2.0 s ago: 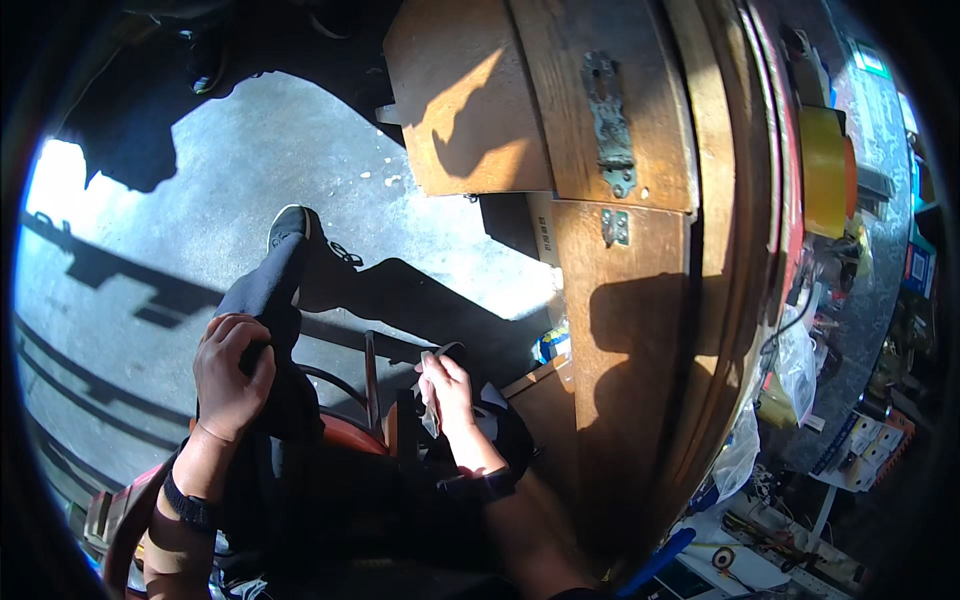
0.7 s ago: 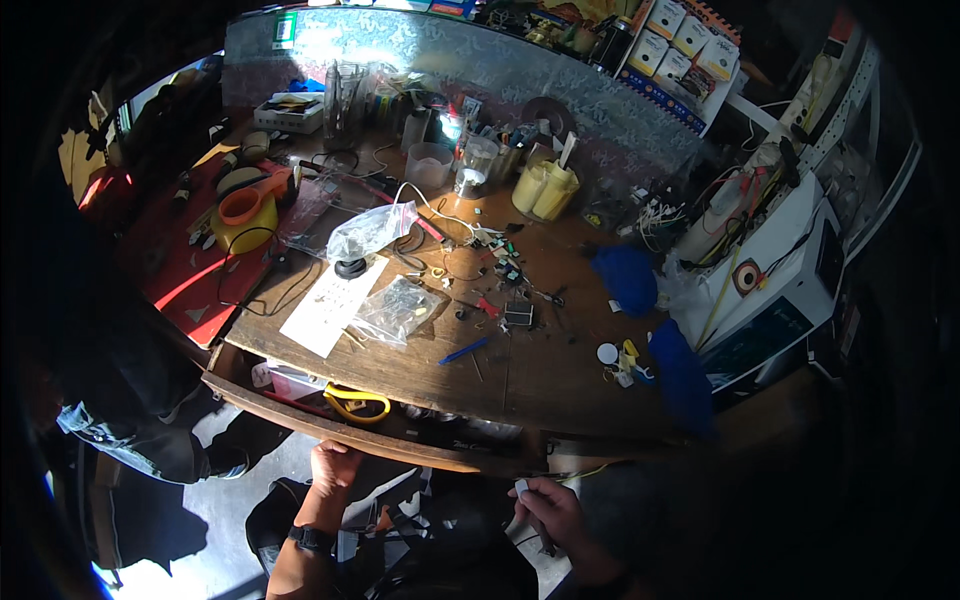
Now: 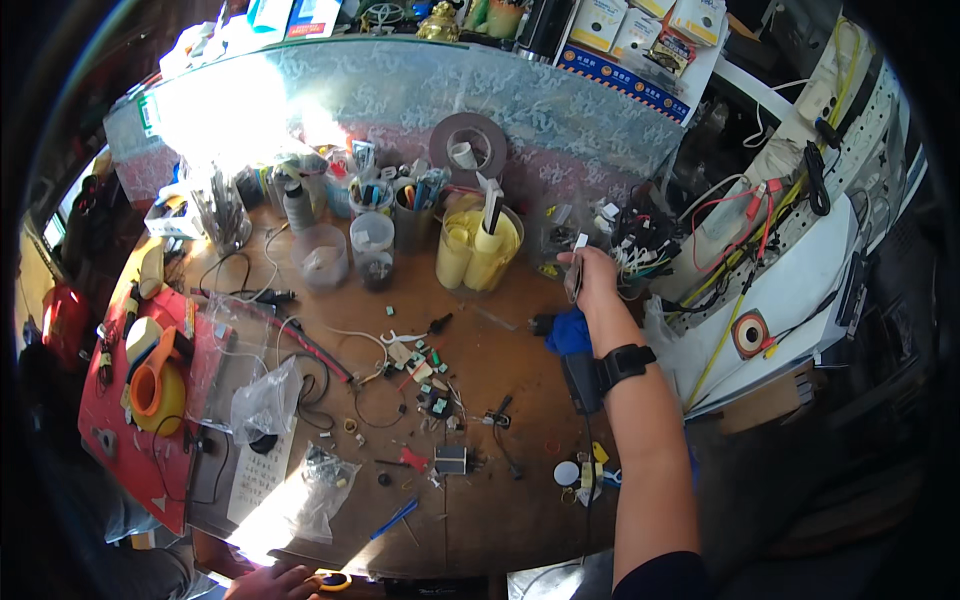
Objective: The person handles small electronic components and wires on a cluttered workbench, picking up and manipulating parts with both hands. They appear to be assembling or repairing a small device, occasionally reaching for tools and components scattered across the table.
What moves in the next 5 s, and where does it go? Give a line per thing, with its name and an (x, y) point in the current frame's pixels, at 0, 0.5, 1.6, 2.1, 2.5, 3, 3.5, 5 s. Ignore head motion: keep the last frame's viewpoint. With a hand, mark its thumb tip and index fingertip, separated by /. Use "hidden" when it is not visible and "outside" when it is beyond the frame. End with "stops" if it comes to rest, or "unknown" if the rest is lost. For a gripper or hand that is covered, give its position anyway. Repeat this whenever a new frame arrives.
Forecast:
wooden desk drawer: (338, 586) hidden (351, 552) (354, 549) (357, 513) (357, 527) hidden hidden
small bag of dark parts: (573, 279) (568, 240) outside outside (508, 588) (504, 542) (500, 573) (517, 431)
left hand: (269, 553)/(283, 540) (307, 509)/(324, 503) (298, 595)/(308, 590) (281, 585)/(278, 571) (272, 532)/(285, 529) (374, 572)/(375, 568) (358, 587)/(360, 584) (318, 512)/(327, 495)
right hand: (582, 248)/(575, 245) (586, 214)/(585, 213) outside (457, 598)/(454, 591) (451, 550)/(446, 544) (511, 493)/(493, 496) (516, 530)/(503, 531) (471, 442)/(477, 429)

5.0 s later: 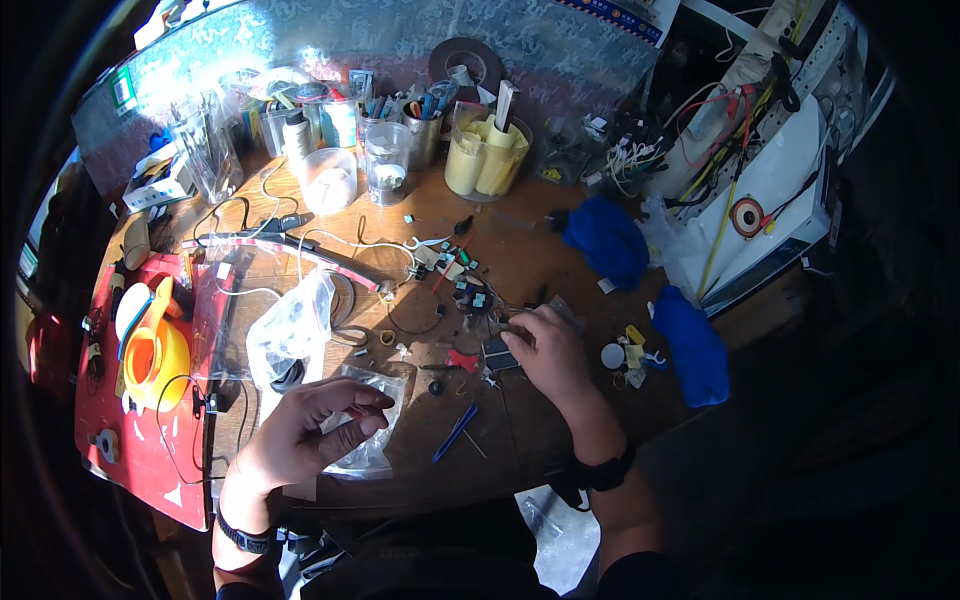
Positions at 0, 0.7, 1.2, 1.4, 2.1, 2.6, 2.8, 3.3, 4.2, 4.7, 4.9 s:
black rectangular module with metal rods: (501, 352) (528, 348) (513, 355) (522, 340) (557, 328) (504, 388) (517, 378) (495, 390) (556, 335) (556, 329) (554, 323)
clear plastic bag of parts: (365, 427) (365, 427) (365, 427) (365, 427) (365, 427) (370, 412) (360, 394) (243, 354) (243, 405) (245, 428) (245, 428)
left hand: (379, 428)/(385, 407) (345, 377)/(355, 373) (266, 328)/(270, 321) (316, 357)/(300, 311) (350, 390)/(352, 378) (354, 473)/(360, 435) (318, 409)/(313, 402) (194, 314)/(195, 318) (293, 390)/(296, 392) (354, 353)/(367, 362) (374, 365)/(385, 371)
right hand: (515, 337)/(518, 323) (536, 351)/(535, 345) (524, 356)/(528, 352) (535, 341)/(537, 340) (574, 327)/(569, 315) (516, 375)/(515, 383) (532, 365)/(529, 374) (502, 386)/(505, 387) (571, 340)/(571, 333) (570, 342)/(569, 332) (577, 327)/(570, 315)

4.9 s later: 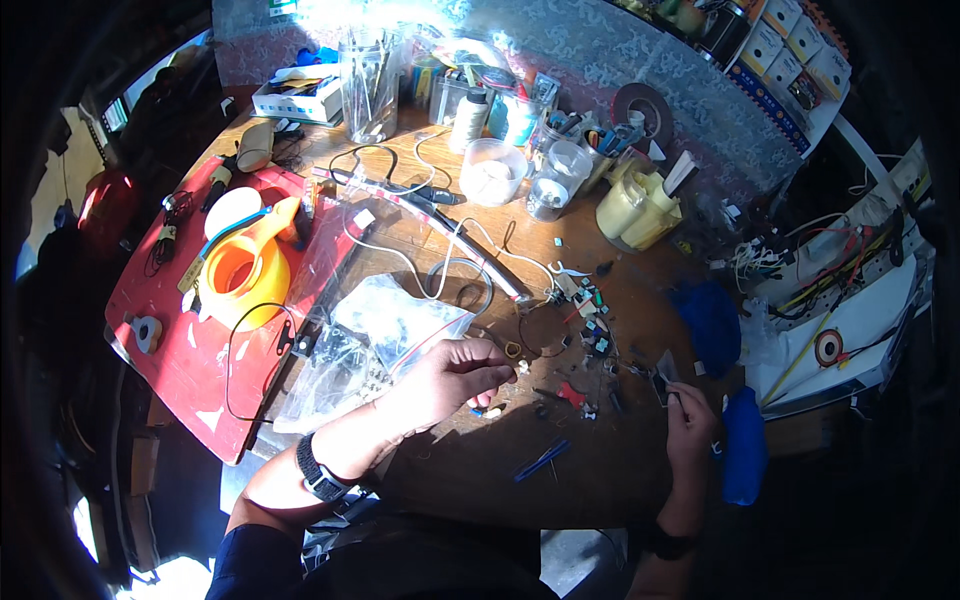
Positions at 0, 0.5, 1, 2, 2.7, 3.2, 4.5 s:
small bag of dark parts: (665, 371) (507, 359) (511, 374) (509, 363) (516, 385) (527, 371) (517, 374)
black rectangular module with metal rods: (662, 390) (534, 395) (557, 381) (685, 349) hidden hidden hidden
short black adapter cable: hidden (490, 396) (509, 369) (693, 340) hidden hidden hidden
left hand: (504, 375)/(510, 383) (484, 330)/(519, 331) (488, 347)/(496, 344) (480, 340)/(490, 341) (514, 353)/(527, 365) (543, 416)/(510, 333) (499, 431)/(518, 418)
right hand: (674, 399)/(671, 386) (560, 392)/(546, 385) (567, 374)/(550, 370) (694, 343)/(689, 335) (545, 401)/(547, 388) (555, 391)/(560, 387) (520, 411)/(522, 405)

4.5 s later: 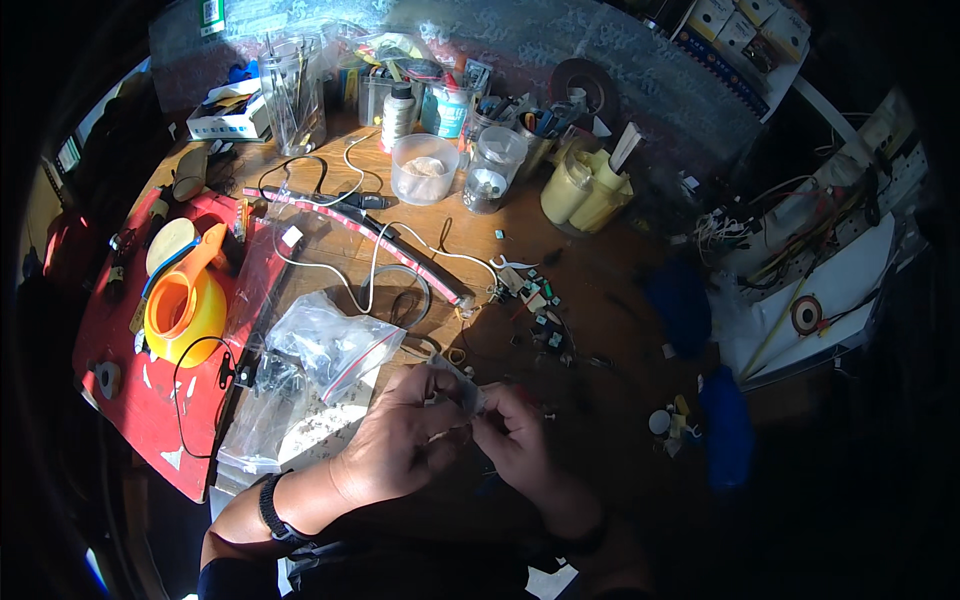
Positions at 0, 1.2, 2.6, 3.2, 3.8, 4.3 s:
small bag of dark parts: (456, 387) (446, 436) (352, 394) (273, 278) (424, 390) (416, 400)
black rectangular module with metal rods: hidden hidden (557, 368) (521, 387) stops
small black plug: (553, 256) (553, 256) (553, 256) (553, 256) (543, 259) (586, 270)
left hand: (447, 448)/(465, 432) (433, 405)/(425, 407) (295, 337)/(316, 329) (251, 249)/(264, 242) (398, 353)/(407, 342) (400, 368)/(405, 360)
right hand: (470, 422)/(471, 416) (459, 418)/(458, 411) (556, 370)/(556, 341) (525, 373)/(516, 354) (559, 262)/(544, 252) (584, 244)/(587, 246)

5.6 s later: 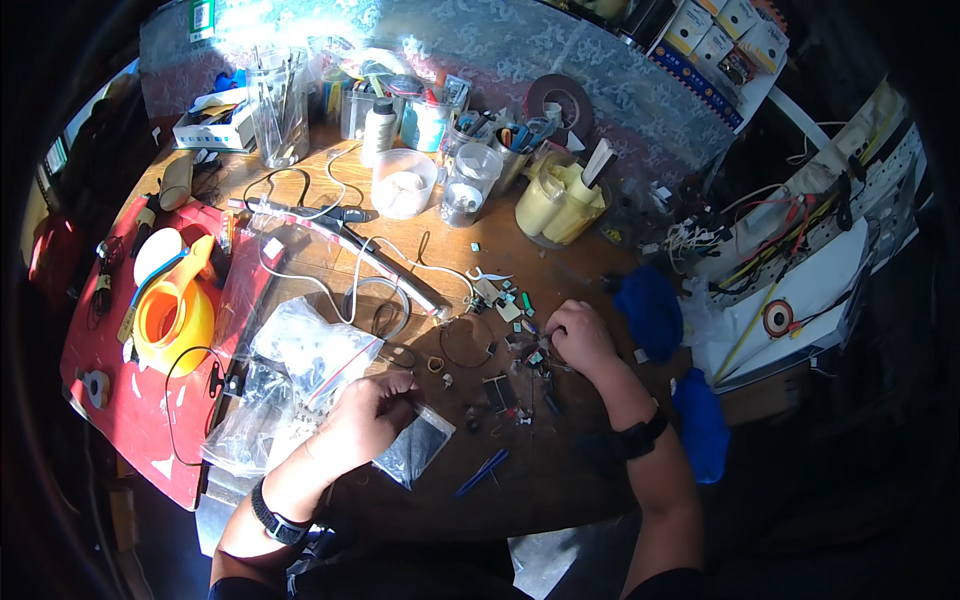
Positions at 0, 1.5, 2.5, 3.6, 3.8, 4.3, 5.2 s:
small green connector board: (546, 342) (451, 393) (457, 404) (457, 409) (455, 412) (412, 388) (432, 387)
left hand: (408, 410)/(415, 402) (444, 406)/(447, 399) (450, 421)/(450, 406) (452, 434)/(452, 410) (452, 428)/(449, 417) (407, 379)/(417, 385) (422, 384)/(434, 395)
right hand: (554, 328)/(550, 324) (465, 390)/(459, 386) (463, 414)/(457, 395) (467, 414)/(466, 397) (464, 416)/(461, 401) (530, 332)/(531, 326) (508, 340)/(511, 332)

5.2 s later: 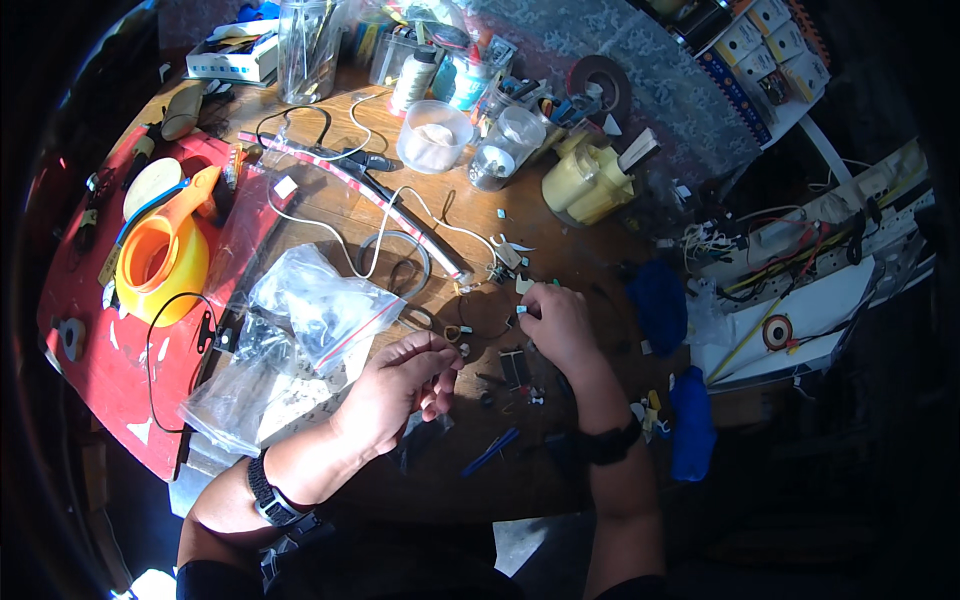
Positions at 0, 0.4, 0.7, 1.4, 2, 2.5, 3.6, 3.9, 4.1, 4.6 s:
small green connector board: (521, 309) (444, 379) (424, 382) (411, 381) (419, 376) (429, 385) (422, 375) stops
small green connector board: hidden hidden hidden hidden (521, 279) (496, 305) hidden hidden hidden hidden
beige paper scraps: (509, 255) (509, 255) (509, 255) (509, 255) (509, 255) (509, 255) (508, 253) (510, 255) (530, 272) (527, 303)
left hand: (443, 353)/(456, 366) (437, 338)/(469, 356) (416, 328)/(442, 345) (411, 323)/(434, 349) (426, 331)/(440, 358) (429, 331)/(458, 358) (426, 329)/(441, 358) stops
right hand: (523, 314)/(527, 306) (476, 362)/(477, 346) (515, 323)/(517, 311) (473, 327)/(474, 318) (525, 281)/(529, 274) (505, 305)/(499, 303) (511, 258)/(518, 251) (518, 261)/(526, 251) (537, 275)/(537, 264) (530, 311)/(536, 300)

